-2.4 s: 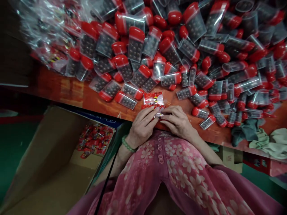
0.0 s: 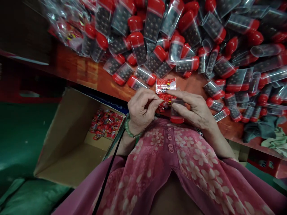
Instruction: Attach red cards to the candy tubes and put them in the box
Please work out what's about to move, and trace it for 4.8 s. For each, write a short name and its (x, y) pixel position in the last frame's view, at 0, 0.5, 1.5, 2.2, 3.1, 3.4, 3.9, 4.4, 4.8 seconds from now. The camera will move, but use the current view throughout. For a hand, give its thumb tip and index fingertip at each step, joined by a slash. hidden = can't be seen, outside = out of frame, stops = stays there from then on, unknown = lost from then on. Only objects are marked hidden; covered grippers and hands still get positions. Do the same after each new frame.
clear candy tube with red cap: (178, 111) (173, 116) (181, 101) (173, 107) (172, 99) (171, 92) (163, 90) (159, 92) (158, 95)
red printed card sleeve: (165, 103) (161, 107) (161, 107) (158, 112) (157, 102) (153, 88) (147, 79) (142, 81) (141, 85)
left hand: (162, 99)/(158, 101) (161, 106)/(164, 104) (166, 110)/(160, 108) (168, 117)/(167, 110) (168, 105)/(164, 95) (162, 97)/(164, 96) (163, 87)/(171, 91) (152, 86)/(167, 89) (154, 90)/(163, 89)
right hand: (172, 105)/(163, 97) (163, 107)/(159, 108) (183, 104)/(186, 96) (172, 108)/(172, 103) (175, 98)/(178, 95) (178, 93)/(178, 90) (165, 97)/(166, 94) (160, 100)/(165, 97) (157, 104)/(162, 99)

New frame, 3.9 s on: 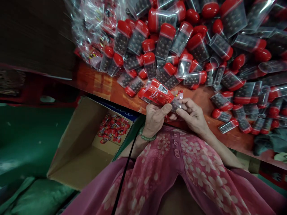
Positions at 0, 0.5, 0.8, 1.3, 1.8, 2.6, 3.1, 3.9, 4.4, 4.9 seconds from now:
clear candy tube with red cap: (172, 103) (168, 105) (167, 108) (166, 104) (164, 103) (145, 111) hidden hidden hidden hidden
clear candy tube with red cap: (222, 102) (222, 102) (222, 102) (222, 102) (222, 102) (222, 102) (222, 102) (222, 100) (217, 102) (207, 112)
red printed card sleeve: (158, 93) (153, 95) (152, 99) (157, 93) (158, 98) (143, 110) hidden hidden hidden hidden
red printed card sleeve: (173, 113) (173, 113) (173, 113) (173, 113) (173, 113) (173, 113) (173, 113) (182, 111) (181, 112) (179, 115)
left hand: (174, 103)/(180, 103) (163, 102)/(176, 101) (166, 106)/(173, 102) (159, 100)/(171, 100) (161, 98)/(174, 104) (150, 113)/(159, 112) unknown
right hand: (175, 110)/(174, 106) (170, 113)/(174, 109) (167, 116)/(171, 111) (168, 113)/(174, 106) (166, 113)/(173, 107) (165, 124)/(171, 118) (180, 121)/(179, 109) (209, 107)/(212, 99) (210, 104)/(213, 100) (206, 115)/(212, 105)

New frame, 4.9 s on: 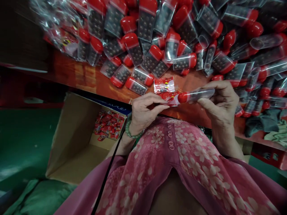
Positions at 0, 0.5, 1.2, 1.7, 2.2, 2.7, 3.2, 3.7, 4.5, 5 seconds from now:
clear candy tube with red cap: (196, 96) (182, 105) (178, 102) (179, 99) (177, 103) (172, 102) (169, 105) (167, 110) (161, 116) (137, 113)
red printed card sleeve: (167, 102) (164, 107) (163, 108) (165, 104) (163, 109) (162, 107) (163, 109) (161, 116) (159, 117) (136, 113)
left hand: (170, 106)/(168, 104) (169, 109)/(167, 108) (175, 114)/(174, 111) (174, 105)/(169, 112) (173, 107)/(169, 115) (174, 109)/(170, 111) (175, 108)/(173, 110) (169, 110)/(170, 116) (170, 107)/(171, 114) (138, 104)/(147, 105)
right hand: (196, 100)/(202, 89) (183, 110)/(180, 105) (179, 106)/(176, 95) (177, 103)/(177, 95) (176, 106)/(178, 98) (172, 109)/(173, 101) (171, 108)/(167, 101) (169, 114)/(168, 104) (167, 114)/(166, 107) (170, 114)/(171, 98)

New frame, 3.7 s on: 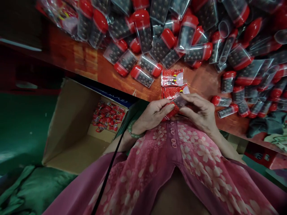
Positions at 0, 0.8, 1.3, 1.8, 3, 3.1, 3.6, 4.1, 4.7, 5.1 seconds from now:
clear candy tube with red cap: (177, 104) (171, 109) (147, 104) hidden hidden hidden hidden hidden hidden hidden
clear candy tube with red cap: (222, 102) (222, 102) (222, 102) (222, 102) (222, 102) (222, 102) (221, 99) (224, 94) (197, 99) (189, 102)
red printed card sleeve: (170, 109) (169, 110) (146, 103) hidden hidden hidden hidden hidden hidden hidden
red printed card sleeve: (174, 92) (174, 92) (174, 92) (174, 92) (175, 92) (174, 92) (174, 92) (175, 94) (173, 98) (171, 102)
left hand: (177, 105)/(176, 111) (180, 101)/(178, 109) (145, 95)/(153, 97) (106, 105)/(95, 94) (174, 97)/(176, 97) (175, 97)/(175, 98) (175, 94)/(173, 98) (175, 96)/(174, 99) (179, 102)/(175, 100) (179, 103)/(175, 102)
right hand: (177, 109)/(176, 98) (174, 108)/(174, 101) (178, 109)/(182, 91) (184, 102)/(179, 96) (209, 102)/(207, 94) (216, 103)/(218, 93) (216, 104)/(218, 93) (227, 98)/(220, 92) (201, 103)/(192, 96) (192, 106)/(184, 99)

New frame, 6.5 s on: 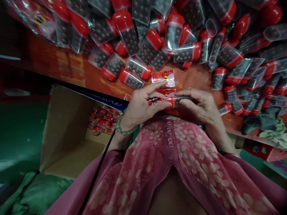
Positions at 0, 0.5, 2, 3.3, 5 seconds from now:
clear candy tube with red cap: (177, 101) (172, 101) (163, 84) (160, 87) hidden
red printed card sleeve: (161, 102) (156, 102) (148, 80) (150, 79) hidden
left hand: (172, 105)/(171, 86) (162, 107)/(163, 87) (159, 84)/(161, 96) (156, 88)/(161, 95) unknown
right hand: (178, 102)/(173, 98) (173, 100)/(167, 95) (163, 92)/(160, 76) (159, 99)/(168, 88) (170, 104)/(168, 89)

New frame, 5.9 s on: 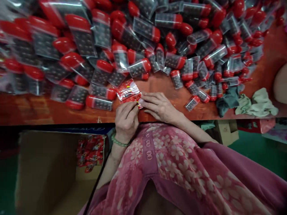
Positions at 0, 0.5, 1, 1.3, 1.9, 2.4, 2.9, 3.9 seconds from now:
clear candy tube with red cap: (192, 103) (193, 104) (181, 102) (170, 100) (165, 98) (164, 99) (155, 96) (152, 98)
left hand: (137, 111)/(140, 107) (137, 109)/(141, 102) (140, 110)/(141, 105) (137, 105)/(138, 107) (138, 109)/(142, 107) (136, 107)/(139, 105) (137, 105)/(134, 109) (128, 107)/(130, 100)
right hand: (146, 110)/(141, 106) (196, 107)/(188, 101) unknown

